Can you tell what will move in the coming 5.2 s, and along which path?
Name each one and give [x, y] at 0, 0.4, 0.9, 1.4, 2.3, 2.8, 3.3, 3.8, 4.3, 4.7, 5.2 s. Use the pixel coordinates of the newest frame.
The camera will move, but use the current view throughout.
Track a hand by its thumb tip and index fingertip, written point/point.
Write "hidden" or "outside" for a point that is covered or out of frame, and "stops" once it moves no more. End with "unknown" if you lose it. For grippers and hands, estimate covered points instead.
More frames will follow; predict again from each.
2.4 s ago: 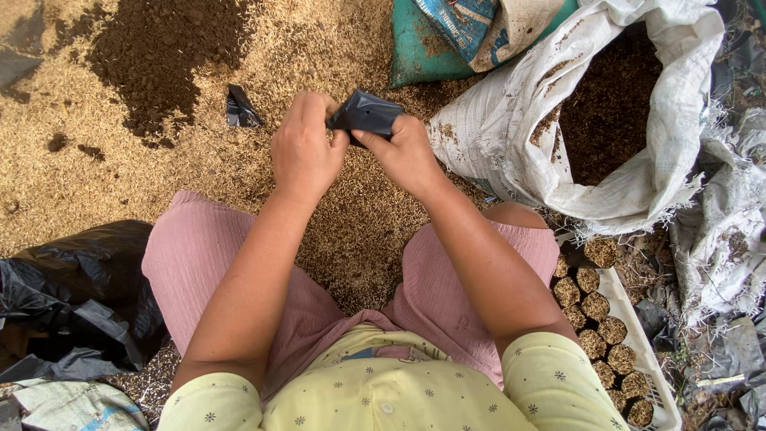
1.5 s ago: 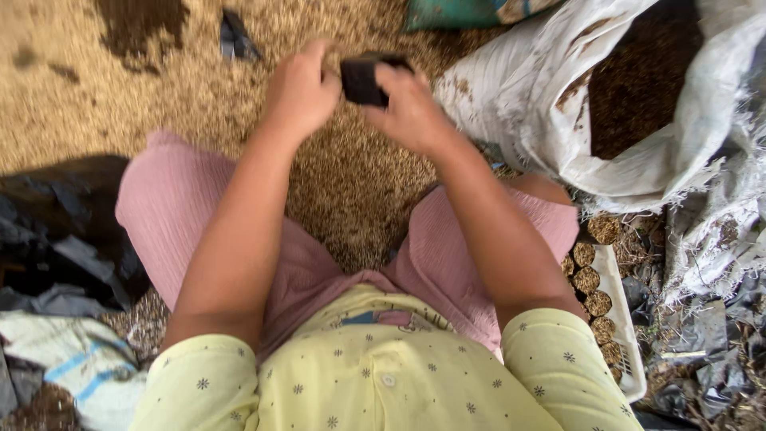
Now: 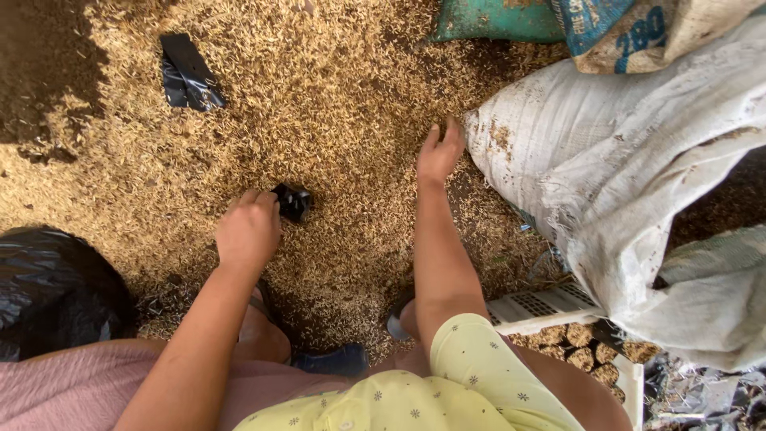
small black plastic seedling bag: [291, 202] [290, 203] [288, 208] [288, 200] [300, 191] [315, 198] [312, 192] [311, 193] [303, 190] [305, 190] [296, 191]
left hand: [274, 203]/[269, 197] [278, 208]/[277, 195] [268, 209]/[274, 196] [273, 202]/[276, 189] [286, 200]/[293, 181] [297, 208]/[305, 185] [297, 200]/[294, 188] [290, 207]/[293, 182] [288, 197]/[285, 182] [295, 181]/[291, 181] [295, 194]/[288, 193]
right hand: [436, 120]/[450, 110] [379, 98]/[387, 95] [320, 96]/[336, 67] [378, 128]/[381, 107] [295, 206]/[291, 210] [427, 122]/[445, 112] [403, 151]/[406, 141] [316, 196]/[308, 183] [329, 193]/[322, 188] [318, 199]/[307, 191] [305, 199]/[298, 201]

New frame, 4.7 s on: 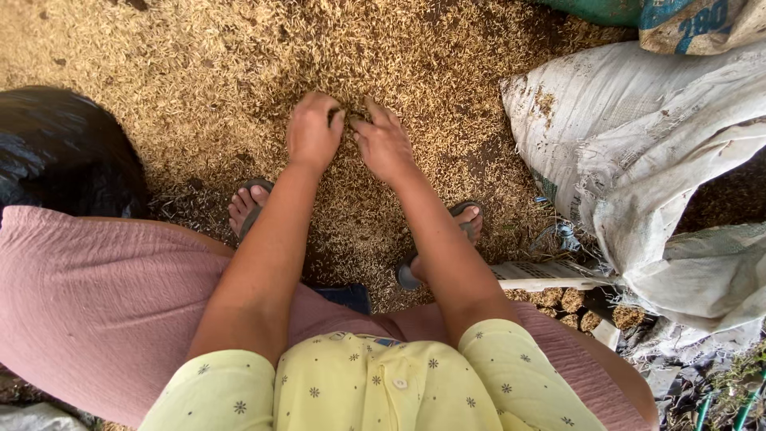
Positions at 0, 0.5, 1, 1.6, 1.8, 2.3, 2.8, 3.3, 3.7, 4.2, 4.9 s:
left hand: [340, 109]/[336, 108] [336, 122]/[329, 120] [345, 128]/[345, 111] [347, 111]/[351, 110] [340, 108]/[340, 106] [333, 111]/[328, 105] [334, 116]/[334, 109] [338, 111]/[334, 108] [336, 120]/[332, 109] [347, 113]/[344, 116] [337, 115]/[338, 105]
right hand: [359, 131]/[349, 121] [350, 125]/[340, 128] [356, 129]/[368, 111] [355, 135]/[356, 134] [398, 103]/[398, 107] [419, 110]/[422, 102] [377, 113]/[376, 100] [359, 136]/[351, 124] [366, 152]/[347, 134] [353, 137]/[353, 118] [367, 131]/[372, 108]

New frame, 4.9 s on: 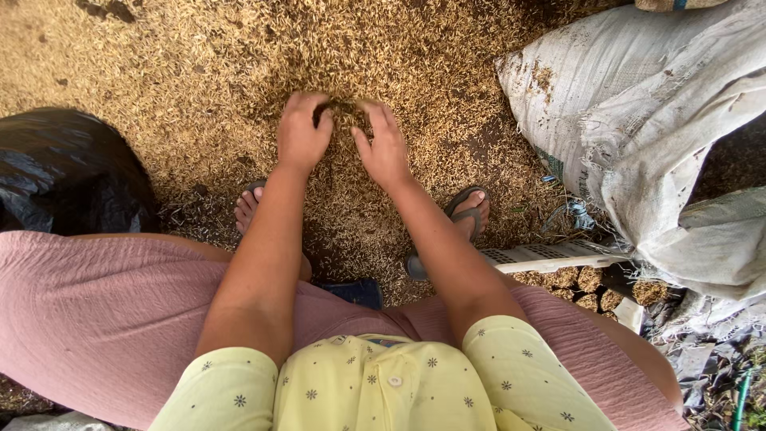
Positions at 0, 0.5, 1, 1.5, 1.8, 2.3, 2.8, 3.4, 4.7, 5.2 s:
small black plastic seedling bag: [342, 115] [345, 119] [345, 114] [346, 115] [343, 116] [340, 119] [334, 128] [344, 114] hidden [599, 430]
left hand: [324, 110]/[325, 100] [335, 108]/[338, 105] [327, 107]/[331, 95] [332, 96]/[337, 92] [328, 98]/[324, 95] [335, 132]/[334, 149] [325, 127]/[320, 140] [332, 107]/[325, 100] [370, 172]/[360, 156] [340, 277]/[331, 254]
right hand: [357, 124]/[360, 100] [350, 124]/[350, 110] [358, 129]/[357, 110] [346, 121]/[347, 106] [411, 116]/[413, 102] [364, 120]/[361, 114] [357, 119]/[352, 119] [343, 124]/[356, 113] [690, 320]/[674, 324] outside

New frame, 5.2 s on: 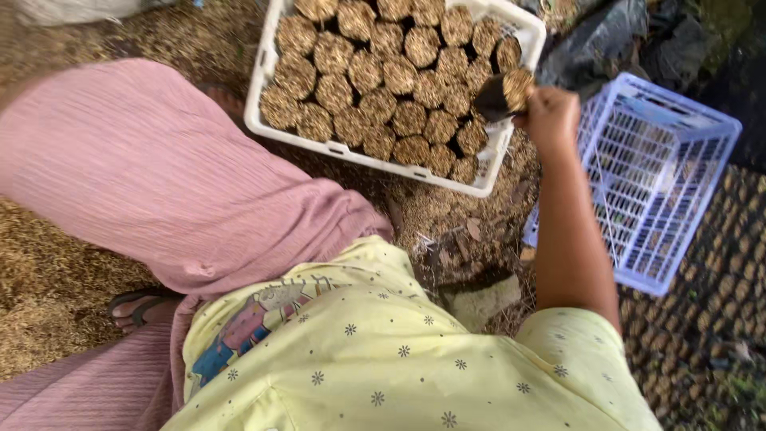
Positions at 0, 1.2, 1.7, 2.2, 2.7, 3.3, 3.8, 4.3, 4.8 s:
right hand: [528, 92]/[520, 102] outside outside outside outside outside outside outside outside

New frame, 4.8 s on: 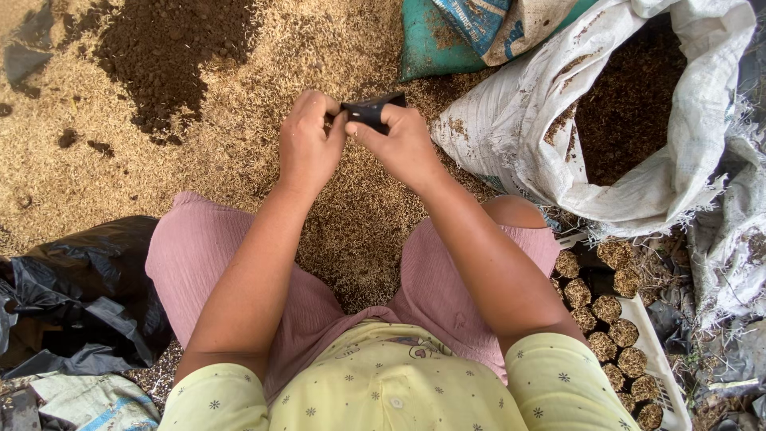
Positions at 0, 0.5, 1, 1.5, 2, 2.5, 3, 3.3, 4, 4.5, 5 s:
small black plastic seedling bag: [372, 113] [378, 109] [381, 112] [379, 108] [382, 108] [381, 121] [374, 128] [376, 112] [379, 119] [374, 123] [367, 131]
left hand: [341, 114]/[333, 119] [354, 118]/[345, 119] [362, 119]/[352, 122] [350, 123]/[342, 107] [349, 108]/[358, 110] [346, 117]/[350, 104] [340, 113]/[339, 115] [334, 105]/[335, 107] [348, 117]/[343, 122] [352, 121]/[352, 105] [353, 115]/[346, 117]
right hand: [353, 127]/[353, 126] [361, 132]/[373, 115] [369, 134]/[381, 115] [375, 129]/[368, 115] [367, 140]/[369, 101] [366, 163]/[368, 141] [352, 186]/[365, 151] [394, 129]/[381, 111] [361, 149]/[364, 111] [363, 146]/[363, 118] [360, 150]/[360, 124]

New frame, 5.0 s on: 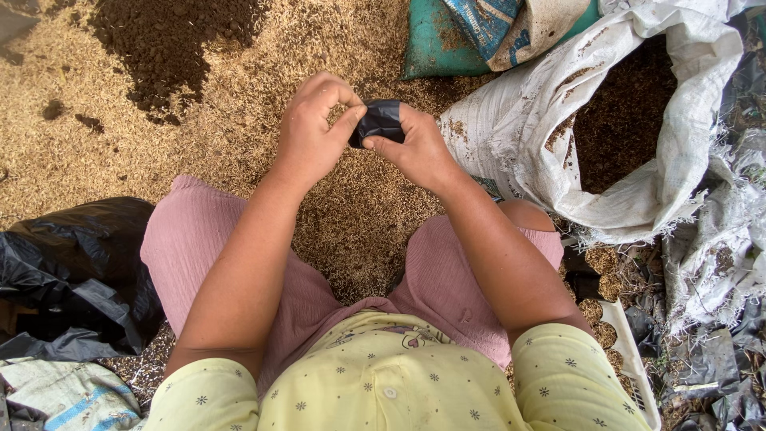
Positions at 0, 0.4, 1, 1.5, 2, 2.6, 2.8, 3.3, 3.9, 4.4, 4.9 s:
small black plastic seedling bag: [377, 122] [380, 123] [313, 160] [312, 164] [310, 174] [308, 178] [307, 181] [307, 180] [306, 173] [310, 168] [300, 158]
left hand: [360, 107]/[353, 109] [342, 114]/[348, 109] [299, 156]/[300, 156] [310, 172]/[309, 168] [306, 181]/[298, 176] [304, 183]/[298, 181] [303, 184]/[296, 183] [302, 184]/[296, 184] [305, 180]/[301, 178] [310, 175]/[306, 172] [280, 132]/[277, 124]
right hand: [365, 143]/[366, 117] [363, 146]/[362, 115] [317, 178]/[313, 179] [399, 128]/[402, 123] [375, 123]/[380, 119] [345, 97]/[353, 95] [338, 108]/[341, 107] [312, 97]/[316, 87] [314, 101]/[315, 93] [301, 109]/[300, 106] [449, 22]/[435, 17]

